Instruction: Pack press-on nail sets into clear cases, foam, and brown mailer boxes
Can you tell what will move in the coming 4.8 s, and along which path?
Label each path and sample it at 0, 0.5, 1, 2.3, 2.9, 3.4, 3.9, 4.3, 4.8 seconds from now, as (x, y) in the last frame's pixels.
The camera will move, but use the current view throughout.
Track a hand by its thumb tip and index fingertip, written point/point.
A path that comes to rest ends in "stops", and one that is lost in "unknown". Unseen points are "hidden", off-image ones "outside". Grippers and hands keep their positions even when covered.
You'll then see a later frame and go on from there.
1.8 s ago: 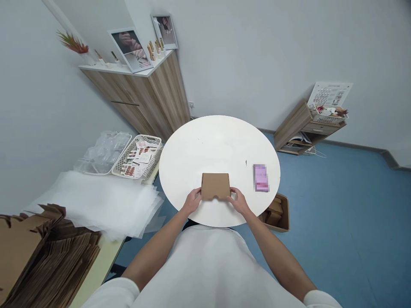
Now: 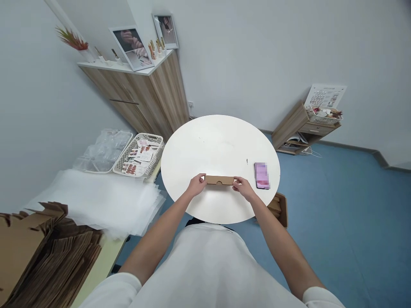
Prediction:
brown cardboard mailer box: (220, 181) (216, 186) (222, 197) hidden hidden hidden hidden hidden hidden
left hand: (206, 181)/(206, 175) (201, 194)/(202, 183) (213, 193)/(211, 188) (257, 195)/(251, 190) (224, 205)/(219, 202) (167, 201)/(165, 197) (135, 191)/(132, 188) (133, 175)/(131, 170) (137, 170)/(138, 169)
right hand: (233, 182)/(232, 178) (231, 195)/(231, 188) (236, 197)/(237, 195) (275, 196)/(274, 189) (251, 185)/(252, 179) (191, 192)/(188, 183) (153, 184)/(151, 180) (144, 168)/(141, 166) (145, 167)/(145, 168)

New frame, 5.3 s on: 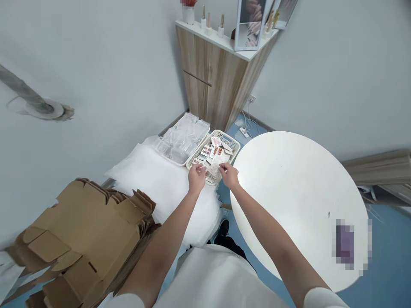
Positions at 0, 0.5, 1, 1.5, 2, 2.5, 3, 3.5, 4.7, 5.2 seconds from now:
card of pink press-on nails: (214, 171) (261, 203) (305, 242) (309, 245) (289, 230) (261, 207) (244, 195) (244, 194) (242, 183) (244, 181)
left hand: (206, 168)/(204, 167) (261, 207)/(257, 207) (303, 243)/(299, 239) (308, 251)/(300, 240) (288, 242)/(282, 217) (257, 216)/(259, 198) (240, 201)/(243, 186) (241, 201)/(238, 188) (238, 191)/(238, 179) (237, 194)/(236, 182)
right hand: (221, 168)/(218, 168) (266, 218)/(260, 212) (327, 252)/(317, 240) (330, 257)/(322, 246) (297, 247)/(299, 225) (267, 220)/(270, 203) (248, 204)/(250, 191) (247, 205)/(252, 193) (243, 197)/(249, 185) (247, 205)/(252, 193)

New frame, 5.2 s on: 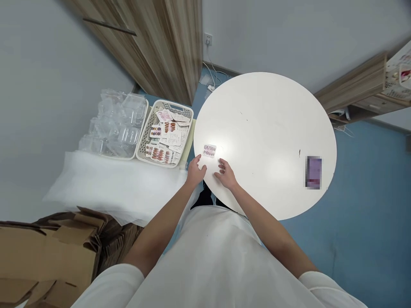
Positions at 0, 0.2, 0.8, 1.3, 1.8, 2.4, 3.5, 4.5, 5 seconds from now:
clear hinged plastic case: hidden hidden hidden hidden (110, 133) (107, 134) (238, 209) (283, 199) (281, 201)
left hand: (204, 166)/(201, 155) (202, 176)/(198, 165) (165, 198)/(161, 188) (107, 162)/(98, 154) (103, 138)/(95, 130) (100, 141)/(94, 133) (233, 210)/(233, 199) (281, 197)/(275, 187) (277, 215)/(278, 188)
right hand: (216, 174)/(220, 159) (220, 178)/(222, 165) (180, 189)/(177, 182) (134, 163)/(130, 157) (117, 136)/(113, 126) (112, 135)/(113, 128) (250, 209)/(247, 196) (287, 214)/(290, 202) (285, 217)/(288, 203)

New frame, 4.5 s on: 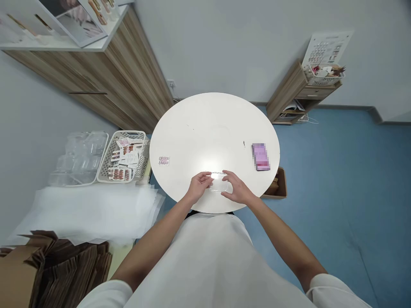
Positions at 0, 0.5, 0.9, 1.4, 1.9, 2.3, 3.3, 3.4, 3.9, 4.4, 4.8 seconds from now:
clear hinged plastic case: (218, 182) (213, 183) (214, 186) (214, 183) (217, 178) (216, 177) (217, 171) stops
left hand: (212, 180)/(212, 174) (210, 196)/(210, 173) (210, 199)/(212, 175) (211, 196)/(210, 174) (213, 197)/(208, 175) (215, 191)/(209, 176) (211, 187)/(212, 177) (211, 186)/(212, 176) (175, 179)/(176, 174) (164, 168)/(159, 157) (164, 170)/(160, 158)
right hand: (224, 195)/(223, 183) (218, 197)/(219, 183) (219, 199)/(221, 186) (221, 183)/(222, 177) (224, 173)/(220, 172) (222, 187)/(224, 176) (224, 183)/(223, 176) (224, 183)/(223, 176) (204, 178)/(208, 167) (170, 168)/(172, 156) (171, 168)/(170, 158)

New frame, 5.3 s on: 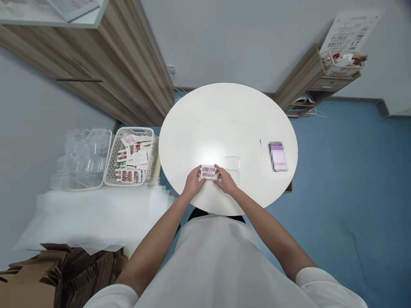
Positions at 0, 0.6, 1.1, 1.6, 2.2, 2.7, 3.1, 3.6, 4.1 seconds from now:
card of pink press-on nails: (208, 172) (233, 183) (232, 178) (232, 178) (231, 181) (229, 187) (226, 191) (222, 193) (228, 191)
clear hinged plastic case: (232, 169) (232, 169) (232, 169) (232, 172) (230, 176) (229, 180) (227, 184) (223, 190) (228, 191)
left hand: (204, 179)/(201, 166) (230, 190)/(228, 176) (228, 187)/(227, 173) (228, 186)/(225, 172) (225, 184)/(224, 180) (221, 190)/(219, 181) (216, 196)/(217, 186) (213, 196)/(216, 187) (220, 194)/(220, 188)
right hand: (214, 181)/(213, 165) (239, 189)/(238, 175) (237, 185)/(237, 172) (239, 186)/(238, 173) (238, 189)/(237, 177) (240, 188)/(238, 180) (236, 180)/(234, 174) (235, 187)/(231, 181) (239, 187)/(236, 178)

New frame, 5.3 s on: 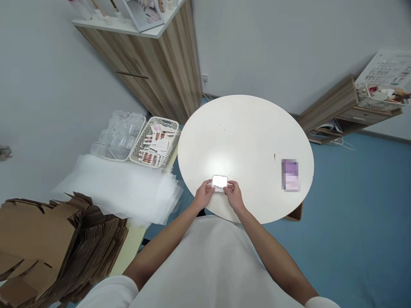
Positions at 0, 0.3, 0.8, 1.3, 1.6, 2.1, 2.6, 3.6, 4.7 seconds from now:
card of pink press-on nails: (220, 184) (199, 168) (189, 151) (189, 150) stops
clear hinged plastic case: (220, 183) (199, 168) (189, 151) (189, 149) stops
left hand: (214, 188)/(212, 181) (196, 173)/(192, 165) (187, 158)/(183, 149) (186, 156)/(182, 147) (186, 157)/(180, 147) (186, 168)/(183, 161) (177, 209)/(174, 201) (141, 200)/(135, 189) (136, 197)/(133, 190)
right hand: (224, 187)/(227, 183) (202, 172)/(206, 169) (191, 155)/(195, 151) (191, 155)/(195, 149) (190, 157)/(197, 149) (198, 170)/(200, 164) (198, 185)/(198, 183) (137, 193)/(134, 184) (138, 182)/(136, 181)

